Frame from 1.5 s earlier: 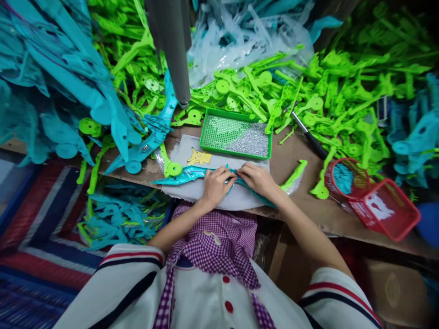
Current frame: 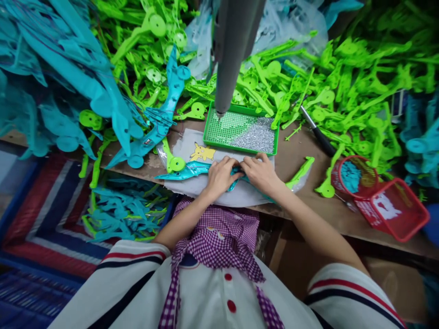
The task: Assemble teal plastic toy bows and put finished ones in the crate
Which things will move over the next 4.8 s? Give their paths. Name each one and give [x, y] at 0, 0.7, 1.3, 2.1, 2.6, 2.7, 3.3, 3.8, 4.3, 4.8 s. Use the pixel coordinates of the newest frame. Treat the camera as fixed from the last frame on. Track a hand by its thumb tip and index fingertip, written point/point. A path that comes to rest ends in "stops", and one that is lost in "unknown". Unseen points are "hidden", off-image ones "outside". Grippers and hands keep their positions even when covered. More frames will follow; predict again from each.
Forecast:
left hand: [240, 170]/[237, 167] [239, 170]/[237, 168] [241, 173]/[239, 167] [242, 171]/[238, 168] [240, 176]/[242, 170] [238, 179]/[242, 172] [236, 188]/[242, 173] [239, 187]/[243, 172] unknown
right hand: [242, 167]/[240, 168] [242, 170]/[238, 174] [260, 168]/[255, 164] [244, 183]/[240, 173] [245, 179]/[240, 171] [248, 180]/[241, 172] [266, 182]/[260, 176] [262, 179]/[261, 182] stops

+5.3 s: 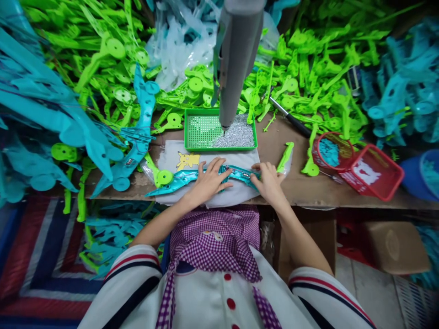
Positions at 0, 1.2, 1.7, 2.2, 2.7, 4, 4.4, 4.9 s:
teal bow cover half: hidden outside [362, 88] [330, 104] [220, 159] [221, 169] [220, 172] [221, 174]
left hand: [230, 184]/[231, 171] [228, 179]/[230, 168] [229, 181]/[231, 169] [239, 186]/[230, 171] [238, 190]/[229, 173] [246, 190]/[232, 173] stops
right hand: [252, 172]/[251, 170] outside [323, 154]/[327, 158] [283, 185]/[298, 177] [289, 199]/[281, 185] [290, 181]/[270, 169] [275, 189]/[266, 170] [268, 197]/[265, 176]

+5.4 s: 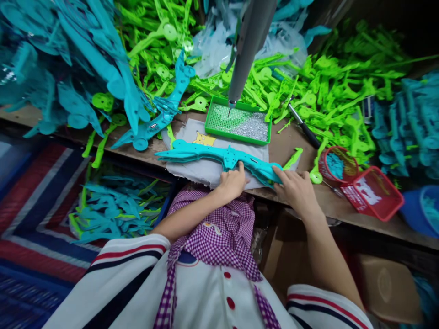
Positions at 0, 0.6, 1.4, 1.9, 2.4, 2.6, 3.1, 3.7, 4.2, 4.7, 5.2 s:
left hand: [249, 180]/[240, 161] [249, 180]/[240, 162] [248, 182]/[242, 163] [247, 183]/[242, 163] [211, 182]/[215, 181] [170, 163]/[170, 155] [175, 155]/[178, 150] [209, 161]/[212, 148] [210, 162]/[211, 151] [212, 163]/[214, 151] [212, 162]/[214, 156]
right hand: [277, 180]/[274, 169] [272, 184]/[275, 173] [249, 169]/[246, 159] [249, 167]/[248, 159] [250, 167]/[248, 159] [249, 167]/[248, 159] [250, 167]/[249, 159] [250, 169]/[247, 161] [260, 145]/[258, 137] [222, 174]/[215, 172] [241, 85]/[255, 50]

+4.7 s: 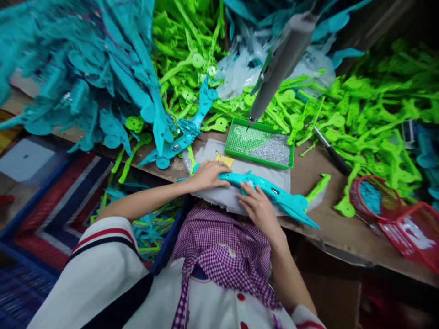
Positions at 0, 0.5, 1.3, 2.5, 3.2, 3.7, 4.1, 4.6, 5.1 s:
grey electric screwdriver: [281, 64] [281, 64] [268, 97] [297, 137] [320, 147] [292, 145] [281, 152] [280, 98] [285, 97]
left hand: [230, 184]/[232, 171] [230, 183]/[232, 176] [232, 182]/[232, 176] [234, 176]/[235, 169] [233, 183]/[238, 169] stops
right hand: [240, 198]/[233, 195] [274, 123]/[291, 88] [260, 92]/[245, 97] [287, 149]/[242, 135] [309, 155]/[268, 147] [280, 147]/[259, 150] [271, 157]/[257, 157] [272, 89]/[259, 100] [280, 82]/[264, 92]

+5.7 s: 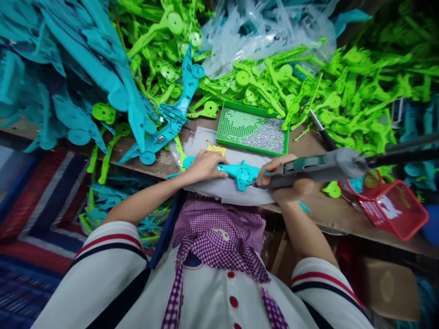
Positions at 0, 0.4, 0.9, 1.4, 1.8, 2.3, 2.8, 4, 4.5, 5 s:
teal bow half with green limbs: [242, 177] [242, 178] [243, 179] [251, 179] [251, 179] [251, 179] [246, 177] stops
teal bow cover half: [242, 175] [242, 175] [244, 176] [252, 176] [252, 176] [252, 176] [246, 174] stops
grey electric screwdriver: [316, 170] [306, 179] [343, 143] [288, 52] [275, 87] [259, 77] [283, 50] stops
left hand: [227, 175]/[228, 166] [228, 175]/[229, 166] [235, 184]/[241, 149] [282, 108]/[263, 68] [270, 130]/[255, 94] [249, 141]/[233, 100] [197, 176]/[194, 162] [199, 177]/[194, 165] [195, 177]/[187, 163] [180, 178]/[173, 169]
right hand: [308, 183]/[270, 168] [293, 196]/[265, 180] [315, 161]/[295, 148] [355, 170]/[348, 166] [350, 174]/[357, 179] [316, 164]/[312, 169] [279, 173]/[275, 171] [267, 177]/[268, 175] [268, 176]/[270, 172] [298, 136]/[289, 125]

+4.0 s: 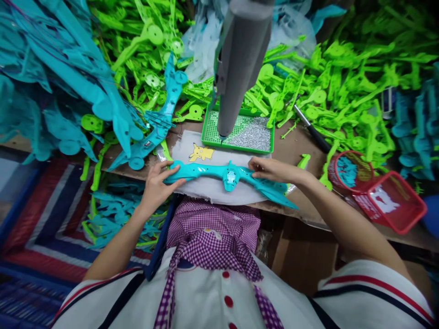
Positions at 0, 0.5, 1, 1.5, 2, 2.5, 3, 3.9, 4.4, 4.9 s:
grey electric screwdriver: [240, 64] [240, 64] [240, 64] [222, 53] [251, 70] [260, 67] [323, 137] [291, 143] [326, 120] [265, 71]
left hand: [185, 179]/[180, 168] [182, 179]/[174, 166] [166, 181]/[160, 173] [211, 175]/[213, 163] [211, 176]/[213, 167] stops
right hand: [252, 175]/[253, 173] [254, 175]/[257, 171] [264, 134]/[258, 124] [207, 84]/[215, 69] [234, 75]/[233, 82] [243, 69]/[241, 80] [291, 155]/[274, 144] [268, 155]/[259, 150] [286, 134]/[267, 122] [249, 79]/[238, 85]

